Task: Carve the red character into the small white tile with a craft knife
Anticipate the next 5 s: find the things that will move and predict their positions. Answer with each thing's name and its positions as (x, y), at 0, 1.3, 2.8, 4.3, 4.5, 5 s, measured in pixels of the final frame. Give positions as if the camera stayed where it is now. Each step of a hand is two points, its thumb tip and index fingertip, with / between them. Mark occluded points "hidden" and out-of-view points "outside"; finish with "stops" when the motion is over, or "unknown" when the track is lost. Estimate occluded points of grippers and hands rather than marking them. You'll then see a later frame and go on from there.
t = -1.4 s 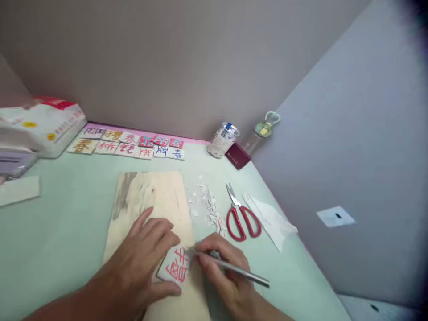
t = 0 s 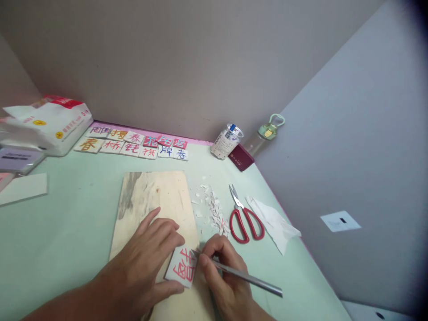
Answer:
small white tile with red character: (182, 267) (181, 267) (189, 263) (185, 264) (185, 263) (185, 258)
silver craft knife: (237, 273) (232, 275) (232, 291) (228, 314) (229, 316) (237, 304)
left hand: (172, 270)/(185, 249) (175, 274)/(184, 250) (171, 264)/(171, 272) (173, 262)/(192, 247) (172, 262)/(192, 247) (166, 262)/(176, 250)
right hand: (205, 253)/(206, 265) (201, 257)/(201, 272) (196, 264)/(203, 278) (197, 284)/(203, 294) (196, 287)/(206, 295) (201, 276)/(210, 291)

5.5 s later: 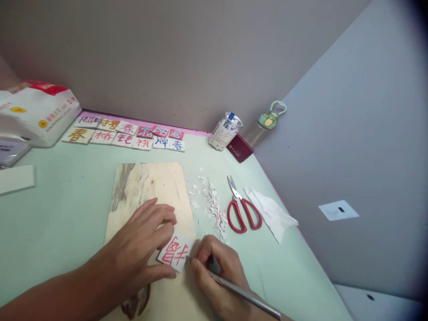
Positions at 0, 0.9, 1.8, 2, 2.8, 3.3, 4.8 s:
silver craft knife: (234, 287) (224, 298) (235, 261) (233, 251) (231, 272) (234, 278) (228, 293)
left hand: (166, 262)/(165, 251) (170, 258)/(159, 262) (168, 261)/(187, 227) (170, 256)/(189, 229) (169, 251)/(188, 229) (167, 253)/(187, 229) (169, 255)/(186, 228)
right hand: (197, 261)/(206, 274) (192, 265)/(200, 281) (199, 252)/(201, 256) (201, 249)/(203, 260) (198, 258)/(200, 274) (199, 263)/(202, 280) (194, 263)/(203, 277)

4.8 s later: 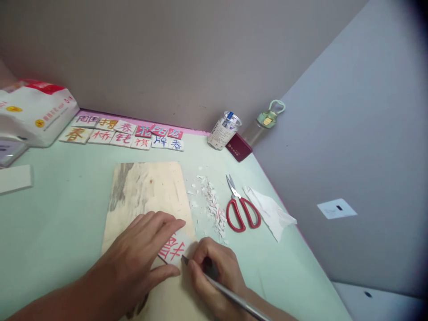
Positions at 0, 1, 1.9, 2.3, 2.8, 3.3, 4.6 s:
small white tile with red character: (172, 250) (171, 259) stops
silver craft knife: (226, 292) (222, 291) hidden hidden hidden (224, 293) (238, 280)
left hand: (168, 254)/(185, 228) (157, 263)/(171, 248) (160, 258)/(169, 250) (161, 261)/(168, 255) (157, 263)/(170, 248) stops
right hand: (192, 262)/(201, 276) (195, 260)/(202, 276) (181, 285)/(190, 302) (182, 292)/(192, 304) (185, 288)/(193, 300) (194, 269)/(197, 285) (203, 261)/(209, 272)

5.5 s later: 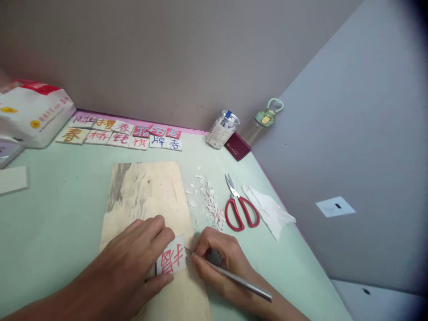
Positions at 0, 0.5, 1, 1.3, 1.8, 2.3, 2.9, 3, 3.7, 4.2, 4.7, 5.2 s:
small white tile with red character: (171, 258) (171, 258) (173, 266) (174, 269) (177, 269) (177, 268) (177, 267) (176, 267) (176, 270) (176, 270) (175, 268) (177, 267)
silver craft knife: (229, 275) (229, 280) (227, 276) (227, 276) (220, 288) (203, 292) (190, 289) (190, 289) hidden hidden (221, 290) (228, 267)
left hand: (160, 264)/(173, 248) (160, 262)/(170, 249) (158, 273)/(176, 242) (152, 274)/(175, 255) (163, 273)/(174, 263) (164, 273)/(170, 270) (167, 265)/(173, 264) (167, 264)/(178, 255) (174, 241)/(175, 261) (164, 251)/(172, 262) (164, 227)/(174, 216) (159, 271)/(179, 245)
right hand: (195, 258)/(204, 267) (195, 260)/(204, 271) (193, 257)/(203, 269) (192, 255)/(202, 267) (191, 256)/(199, 272) (188, 263)/(188, 285) (176, 280)/(179, 297) (175, 283)/(180, 297) (181, 278)/(180, 293) (183, 280)/(182, 295) (186, 261)/(191, 277) (195, 260)/(207, 265)

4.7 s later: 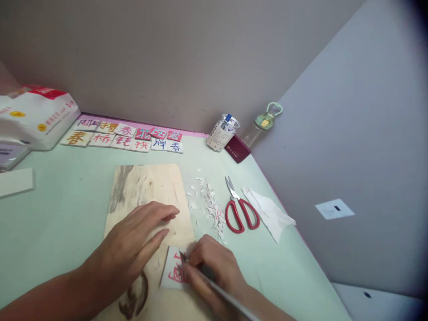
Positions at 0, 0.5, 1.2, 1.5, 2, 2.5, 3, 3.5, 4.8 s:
silver craft knife: (221, 291) (227, 268) (232, 271) (230, 279) (229, 291) (228, 292) (230, 284) (224, 285) (222, 284)
left hand: (165, 228)/(175, 217) (160, 272)/(180, 246) (158, 275)/(174, 254) (161, 269)/(174, 255) (163, 271)/(174, 257) stops
right hand: (187, 262)/(192, 278) (196, 261)/(207, 266) (200, 263)/(210, 269) (196, 262)/(205, 272) (194, 263)/(201, 275) (191, 265)/(199, 275) (196, 262)/(205, 274) (188, 264)/(196, 275) (187, 262)/(194, 273)

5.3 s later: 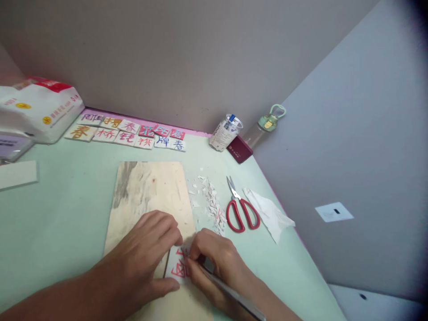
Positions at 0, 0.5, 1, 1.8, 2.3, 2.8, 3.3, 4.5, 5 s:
small white tile with red character: (180, 266) (180, 266) (180, 266) (183, 267) (184, 261) (184, 262) (185, 260) (186, 257) (186, 251)
silver craft knife: (225, 288) (226, 287) (226, 277) (225, 282) (225, 282) (226, 288) (226, 296) (228, 288) (230, 288)
left hand: (164, 268)/(176, 256) (165, 269)/(177, 256) (164, 272)/(176, 254) (168, 278)/(191, 243) (166, 263)/(178, 258) (162, 261)/(183, 253) (164, 260)/(182, 252) (158, 261)/(172, 254) (165, 255)/(188, 231)
right hand: (191, 259)/(199, 272) (192, 262)/(201, 274) (192, 262)/(201, 270) (188, 268)/(197, 276) (192, 264)/(202, 276) (191, 264)/(203, 278) (190, 268)/(201, 281) (193, 264)/(203, 279) (196, 266)/(204, 279)

